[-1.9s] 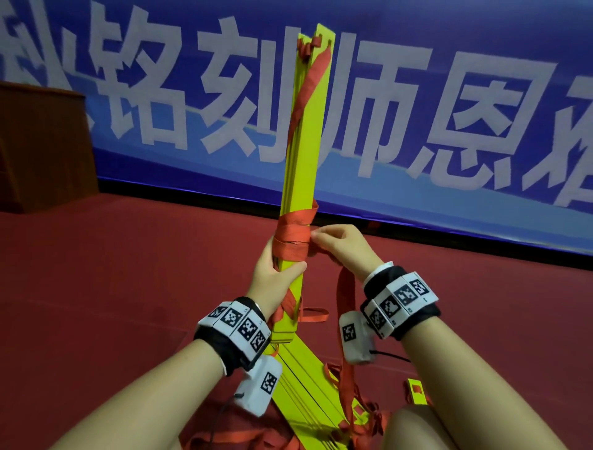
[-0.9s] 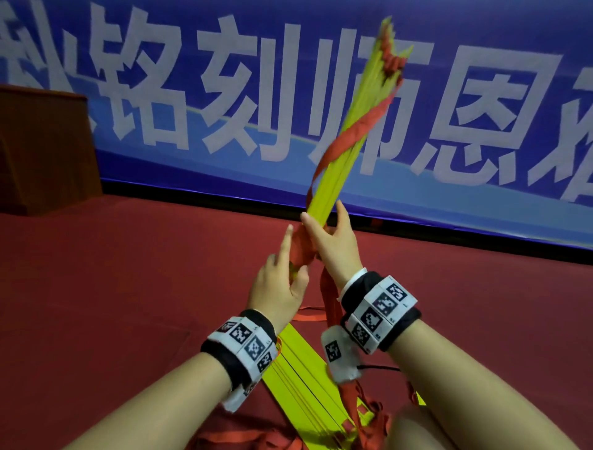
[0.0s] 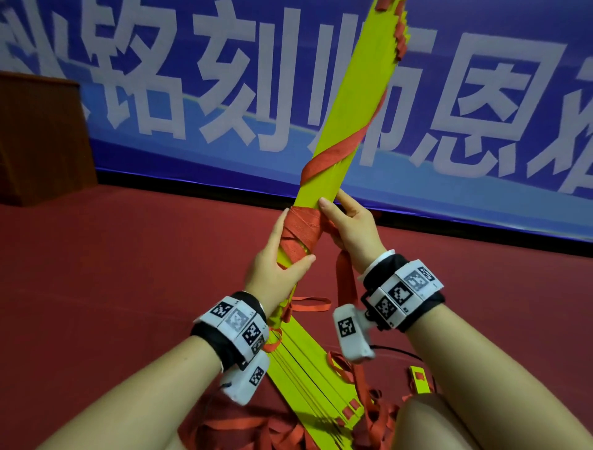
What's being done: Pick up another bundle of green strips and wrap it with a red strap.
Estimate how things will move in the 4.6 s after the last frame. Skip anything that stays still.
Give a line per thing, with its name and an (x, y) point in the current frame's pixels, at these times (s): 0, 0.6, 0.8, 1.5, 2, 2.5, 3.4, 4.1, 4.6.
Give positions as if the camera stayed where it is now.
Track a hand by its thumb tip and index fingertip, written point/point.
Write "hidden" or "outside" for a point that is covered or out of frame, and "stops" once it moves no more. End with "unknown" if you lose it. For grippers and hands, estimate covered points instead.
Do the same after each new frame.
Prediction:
bundle of yellow-green strips: (322, 181) (357, 179) (358, 180) (337, 188) (348, 182) (341, 167) (334, 164) (343, 183) (337, 173)
red strap: (303, 230) (323, 229) (329, 230) (319, 230) (326, 227) (320, 228) (313, 223) (316, 233) (309, 225)
left hand: (315, 256)/(289, 207) (314, 251)/(312, 217) (331, 256)/(323, 229) (324, 259)/(309, 213) (323, 259)/(317, 220) (326, 267)/(319, 246) (320, 254)/(298, 214) (319, 275)/(304, 223) (314, 262)/(289, 209)
right hand: (323, 204)/(319, 191) (327, 196)/(347, 180) (338, 197)/(348, 179) (332, 217)/(333, 201) (329, 203)/(362, 173) (336, 198)/(343, 170) (342, 206)/(342, 209) (331, 202)/(331, 204) (328, 198)/(325, 198)

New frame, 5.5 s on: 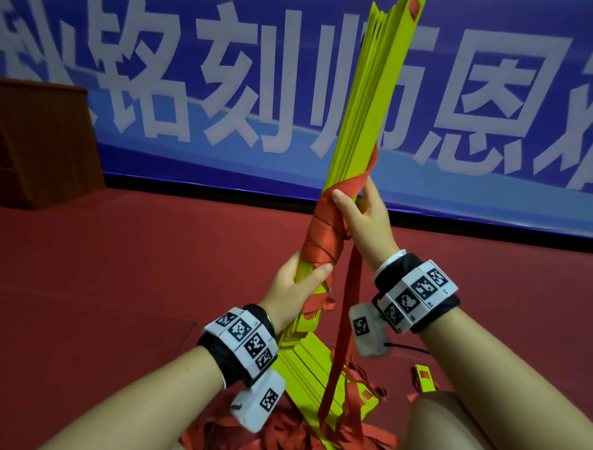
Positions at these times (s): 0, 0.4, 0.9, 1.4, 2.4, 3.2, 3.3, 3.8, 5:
bundle of yellow-green strips: (347, 178) (328, 170) (341, 182) (336, 180) (364, 180) (344, 190) (348, 188) (354, 182) (342, 193)
red strap: (325, 232) (305, 223) (320, 225) (319, 231) (334, 231) (321, 230) (325, 229) (335, 231) (320, 239)
left hand: (330, 265)/(326, 259) (310, 260)/(296, 223) (304, 251)/(302, 219) (323, 280)/(314, 260) (330, 271)/(315, 231) (317, 266)/(295, 220) (321, 268)/(299, 221) (337, 273)/(331, 245) (323, 273)/(309, 231)
right hand: (333, 190)/(343, 170) (331, 216)/(324, 208) (324, 192)/(359, 172) (329, 200)/(341, 174) (351, 188)/(364, 171) (346, 205)/(377, 185) (339, 197)/(381, 175) (346, 192)/(372, 162) (326, 196)/(346, 189)

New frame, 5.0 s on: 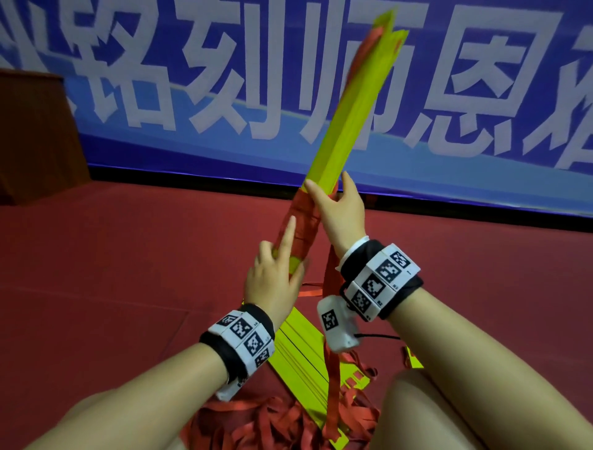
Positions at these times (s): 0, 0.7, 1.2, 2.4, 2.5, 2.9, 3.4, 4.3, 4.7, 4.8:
bundle of yellow-green strips: (323, 174) (319, 173) (308, 169) (302, 184) (301, 181) (316, 182) (332, 178) (308, 177) (309, 175) (313, 175)
red strap: (302, 223) (305, 220) (296, 217) (286, 219) (288, 218) (295, 217) (308, 220) (295, 225) stops
left hand: (306, 257)/(290, 215) (314, 260)/(304, 225) (306, 251)/(275, 200) (290, 251)/(269, 217) (293, 248)/(267, 216) (293, 247)/(271, 211) (305, 256)/(283, 220) (303, 257)/(278, 212) stops
right hand: (307, 179)/(328, 171) (324, 187)/(315, 175) (319, 184)/(322, 172) (325, 212)/(319, 191) (328, 212)/(330, 186) (325, 186)/(333, 182) (327, 181)/(329, 172) (316, 186)/(322, 184) (330, 204)/(330, 208) (336, 199)/(335, 200)

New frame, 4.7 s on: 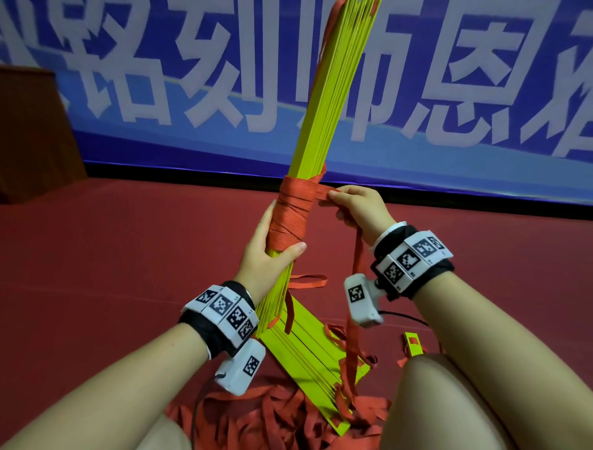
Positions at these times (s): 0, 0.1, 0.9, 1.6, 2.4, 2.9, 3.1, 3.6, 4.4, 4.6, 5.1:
bundle of yellow-green strips: (308, 165) (312, 166) (335, 168) (318, 169) (336, 165) (317, 176) (315, 179) (326, 178) (305, 186) (296, 184) (313, 185)
red strap: (293, 213) (297, 214) (309, 212) (294, 215) (313, 216) (296, 216) (297, 218) (301, 221) (297, 220) (289, 219) (295, 222)
left hand: (298, 245)/(276, 202) (301, 246)/(280, 202) (303, 239)/(279, 203) (295, 248)/(277, 202) (308, 265)/(305, 243) (293, 253)/(279, 217) (297, 252)/(278, 218) (293, 255)/(277, 214) (308, 259)/(290, 225) (304, 256)/(276, 217) (292, 256)/(275, 210)
right hand: (329, 195)/(329, 198) (335, 189)/(333, 190) (322, 168)/(325, 172) (311, 178)/(307, 181) (331, 167)/(329, 172) (325, 183)/(326, 196) (328, 185)/(329, 188) (311, 176)/(321, 176) (320, 184)/(314, 196) (318, 208)/(297, 191) (286, 187)/(304, 195)

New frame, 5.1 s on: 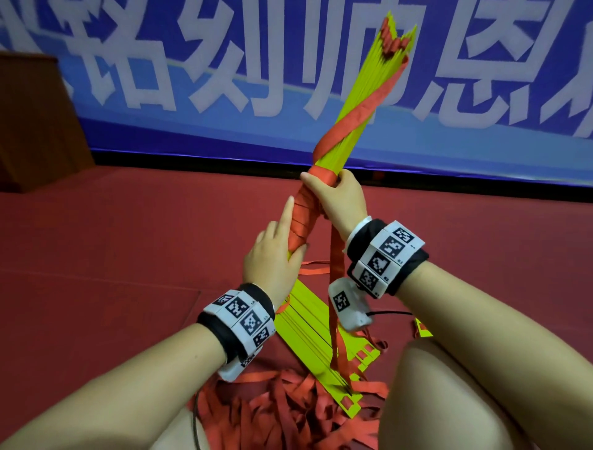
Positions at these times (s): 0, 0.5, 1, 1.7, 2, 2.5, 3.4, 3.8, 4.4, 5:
bundle of yellow-green strips: (326, 167) (344, 152) (338, 155) (346, 154) (353, 143) (315, 145) (358, 166) (344, 153) (325, 150) (318, 155)
red strap: (308, 206) (327, 198) (316, 196) (318, 194) (333, 185) (303, 185) (330, 198) (321, 197) (308, 196) (306, 196)
left hand: (305, 241)/(286, 194) (322, 253)/(314, 224) (314, 240)/(289, 195) (313, 233)/(286, 190) (322, 238)/(302, 196) (302, 239)/(283, 195) (313, 242)/(308, 204) (319, 234)/(302, 196) (313, 235)/(295, 193) (312, 233)/(293, 196)
right hand: (298, 169)/(316, 178) (331, 161)/(336, 159) (332, 164)/(338, 172) (332, 152)/(365, 140) (348, 144)/(373, 121) (330, 158)/(329, 146) (349, 156)/(358, 156) (342, 157)/(357, 133) (331, 147)/(324, 154) (345, 180)/(338, 170)

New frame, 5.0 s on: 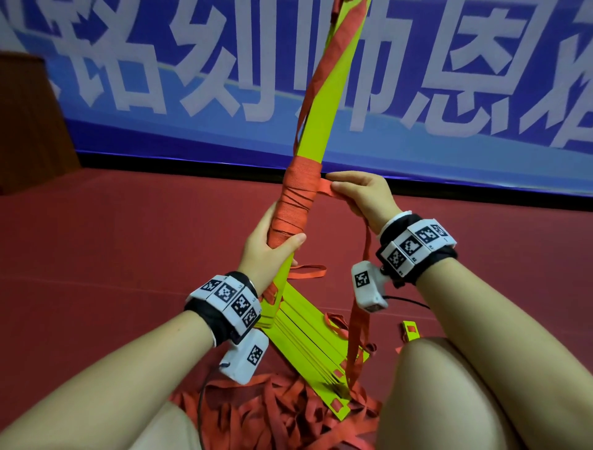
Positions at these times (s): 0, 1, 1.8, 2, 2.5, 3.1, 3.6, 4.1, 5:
bundle of yellow-green strips: (309, 160) (343, 172) (321, 164) (324, 168) (341, 179) (338, 168) (331, 169) (349, 183) (316, 171)
red strap: (296, 199) (322, 212) (302, 202) (306, 206) (311, 214) (321, 207) (311, 209) (320, 215) (302, 202)
left hand: (302, 236)/(284, 200) (307, 232)/(294, 202) (303, 236)/(277, 209) (295, 231)/(282, 208) (296, 231)/(294, 204) (304, 232)/(312, 233) (308, 240)/(296, 209) (311, 245)/(299, 209) (300, 246)/(284, 206)
right hand: (335, 185)/(328, 175) (334, 172)/(364, 153) (335, 168)/(343, 151) (330, 170)/(355, 153) (322, 165)/(353, 165) (337, 167)/(346, 148) (333, 169)/(331, 160) (338, 172)/(340, 184) (334, 199)/(328, 185)

